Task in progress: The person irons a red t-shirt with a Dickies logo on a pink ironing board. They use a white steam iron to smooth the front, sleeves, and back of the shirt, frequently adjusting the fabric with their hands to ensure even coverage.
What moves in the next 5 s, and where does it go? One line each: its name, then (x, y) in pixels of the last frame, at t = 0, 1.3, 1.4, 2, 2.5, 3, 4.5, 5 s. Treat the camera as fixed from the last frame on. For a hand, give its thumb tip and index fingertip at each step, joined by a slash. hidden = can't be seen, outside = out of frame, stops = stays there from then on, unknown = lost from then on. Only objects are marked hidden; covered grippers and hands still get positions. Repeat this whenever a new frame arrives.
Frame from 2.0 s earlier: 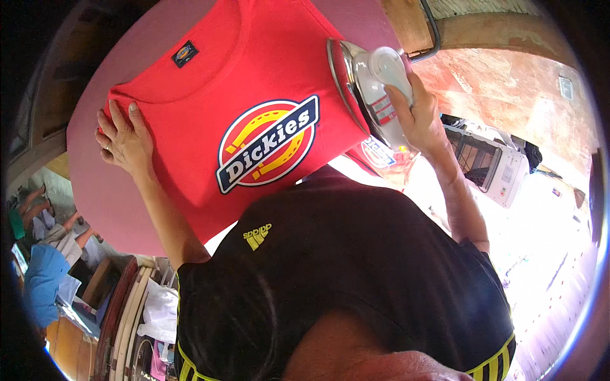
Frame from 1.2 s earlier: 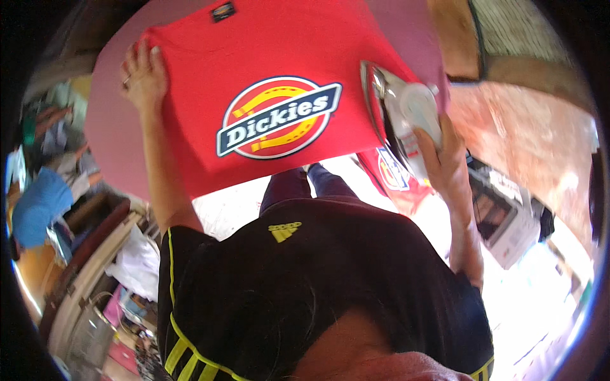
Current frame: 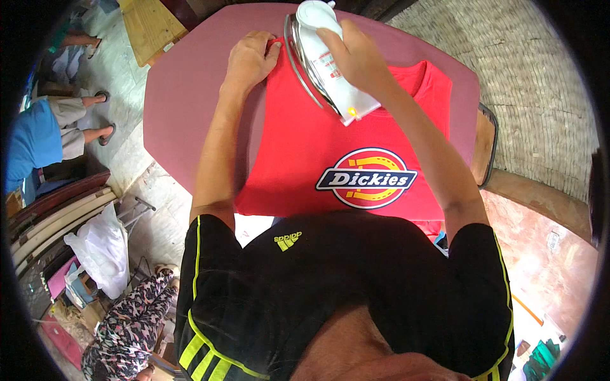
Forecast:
white steam iron: (326, 65) (325, 72) (323, 71) (300, 105) (264, 169) (257, 187) (410, 90) (429, 97)
red Dickies sleeveless shirt: (348, 143) (347, 144) (341, 148) (338, 155) (330, 163) (339, 155) (356, 141) (356, 141)
left hand: (277, 45)/(273, 39) (244, 54)/(236, 50) (242, 96)/(227, 93) (236, 194)/(230, 196) (245, 205)/(233, 205) (244, 205)/(244, 202) (310, 155)/(302, 136) (302, 53)/(288, 28)
right hand: (318, 35)/(337, 41) (306, 44)/(315, 35) (295, 38)/(305, 28) (316, 92)/(301, 74) (275, 159)/(258, 145) (269, 177)/(258, 160) (413, 75)/(418, 60) (436, 82)/(435, 71)

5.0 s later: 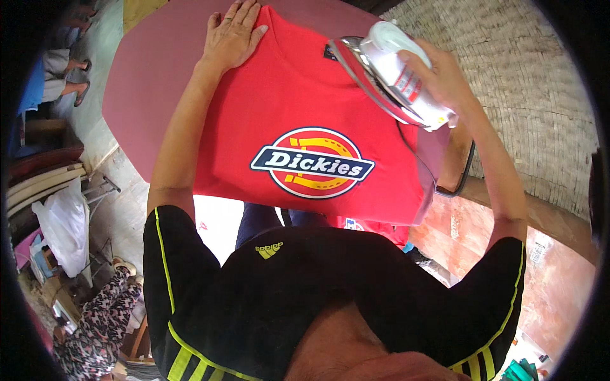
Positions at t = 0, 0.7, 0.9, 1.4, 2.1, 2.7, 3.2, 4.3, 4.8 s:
white steam iron: (393, 74) (347, 61) (345, 58) (479, 141) (359, 61) (323, 70) (263, 46) (475, 168) (414, 99)
red Dickies sleeveless shirt: (310, 124) (310, 124) (310, 124) (310, 124) (310, 124) (310, 124) (310, 124) (310, 124) (327, 125)
left hand: (263, 29)/(254, 5) (264, 29)/(259, 5) (260, 28)/(256, 4) (259, 28)/(255, 5) (260, 26)/(258, 5) (257, 21)/(261, 2) (215, 14)/(218, 9) (392, 58)/(386, 43) (389, 45)/(384, 43)
right hand: (400, 55)/(403, 50) (343, 47)/(355, 41) (343, 44)/(353, 35) (497, 120)/(491, 122) (359, 49)/(373, 46) (321, 55)/(334, 46) (249, 5)/(267, 10) (495, 152)/(492, 148) (426, 81)/(434, 75)

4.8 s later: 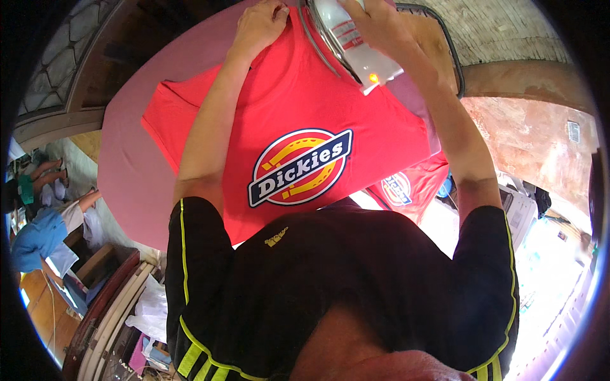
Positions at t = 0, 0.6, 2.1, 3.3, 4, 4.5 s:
white steam iron: (347, 40) (360, 50) (283, 101) (391, 60) (336, 44) (343, 47)
left hand: (284, 10)/(280, 10) (287, 6)/(279, 8) (178, 83)/(152, 82) (199, 84)/(176, 72) unknown
right hand: (343, 15)/(346, 2) (359, 24)/(360, 11) (289, 94)/(286, 72) (382, 31)/(383, 25) (331, 2)/(340, 6) (335, 5)/(342, 7)

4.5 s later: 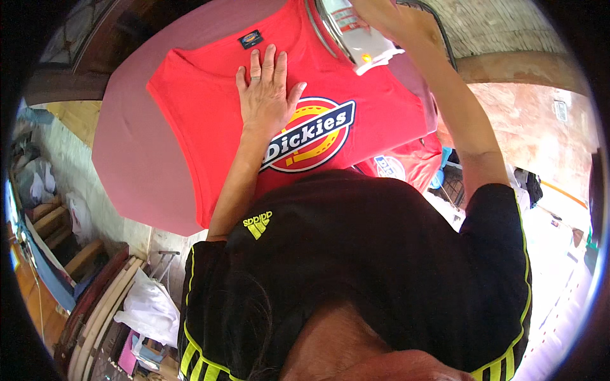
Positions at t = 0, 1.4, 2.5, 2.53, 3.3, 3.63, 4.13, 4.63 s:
white steam iron: (349, 29) (353, 42) (311, 45) (307, 47) (279, 60) (259, 63) (355, 52) (356, 36)
left hand: (302, 81)/(284, 52) (303, 85)/(288, 54) (245, 84)/(209, 73) (241, 84)/(205, 73) (215, 83)/(188, 74) (217, 82)/(190, 70) (251, 78)/(211, 58) (254, 76)/(221, 54)
right hand: outside (354, 29)/(358, 16) (307, 42)/(309, 31) (302, 43)/(304, 32) (259, 46)/(277, 37) (247, 50)/(262, 36) (360, 40)/(368, 33) (360, 17)/(360, 8)

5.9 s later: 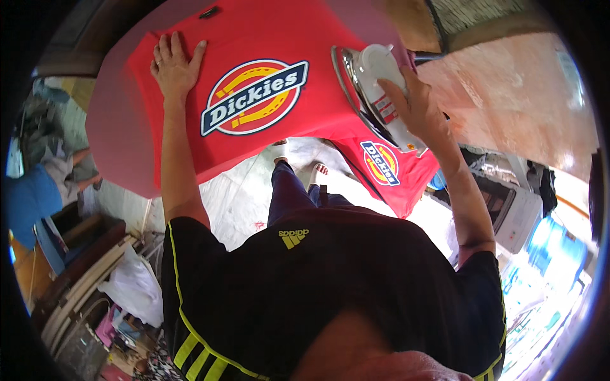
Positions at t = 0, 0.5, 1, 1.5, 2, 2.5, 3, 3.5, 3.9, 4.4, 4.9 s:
white steam iron: (379, 95) (384, 104) (305, 18) (201, 38) (234, 6) outside (418, 6) outside outside outside (420, 19)
red Dickies sleeveless shirt: (255, 69) (255, 69) (255, 69) (255, 69) (266, 84) (252, 78) (252, 78) (252, 78) (250, 73) (246, 77) (246, 77)
left hand: (203, 45)/(173, 32) (203, 63)/(191, 49) (216, 48)/(210, 42) (171, 52)/(164, 46) (155, 49)/(152, 39) (426, 69)/(427, 40) (401, 125)/(410, 103) (173, 137)/(163, 128) (164, 109)/(154, 98) (167, 53)/(146, 45) (172, 47)/(154, 41)
right hand: (384, 84)/(395, 74) (394, 92)/(398, 82) (316, 5)/outside (217, 37)/(214, 20) (221, 7)/outside unknown

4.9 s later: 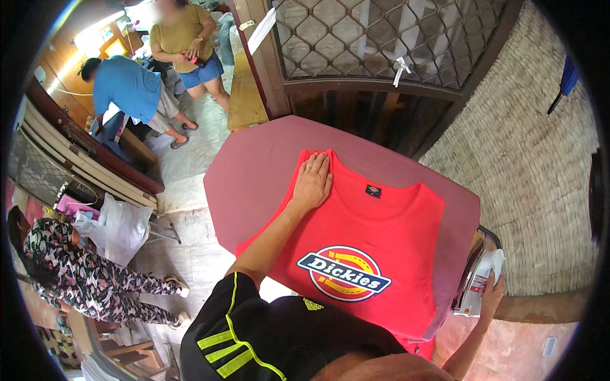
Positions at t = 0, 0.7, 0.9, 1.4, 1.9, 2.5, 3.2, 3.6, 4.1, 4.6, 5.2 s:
white steam iron: (479, 281) (466, 265) (390, 212) (330, 175) (325, 180) (333, 181) (332, 191) (327, 183) (280, 223) (304, 187) (328, 174)
red Dickies sleeveless shirt: (355, 240) (355, 240) (355, 240) (355, 240) (355, 240) (355, 240) (336, 248) (329, 243) (330, 248) (339, 241) (333, 236)
left hand: (332, 177)/(327, 156) (331, 163)/(335, 149) (330, 154)/(327, 148) (311, 161)/(308, 158) (312, 158)/(312, 155) (313, 157)/(309, 155) (311, 155)/(310, 154) (264, 223)/(254, 223) (252, 241)/(247, 242) (251, 241)/(245, 239) (305, 209)/(305, 189)
right hand: (493, 274)/(494, 272) (490, 253)/(487, 251) (416, 197)/(416, 196) (333, 154)/(347, 156) (333, 160)/(345, 159) (338, 146)/(349, 146) (339, 175)/(344, 177) (318, 159)/(328, 158) (291, 218)/(291, 208) (299, 179)/(309, 171) (341, 159)/(348, 165)

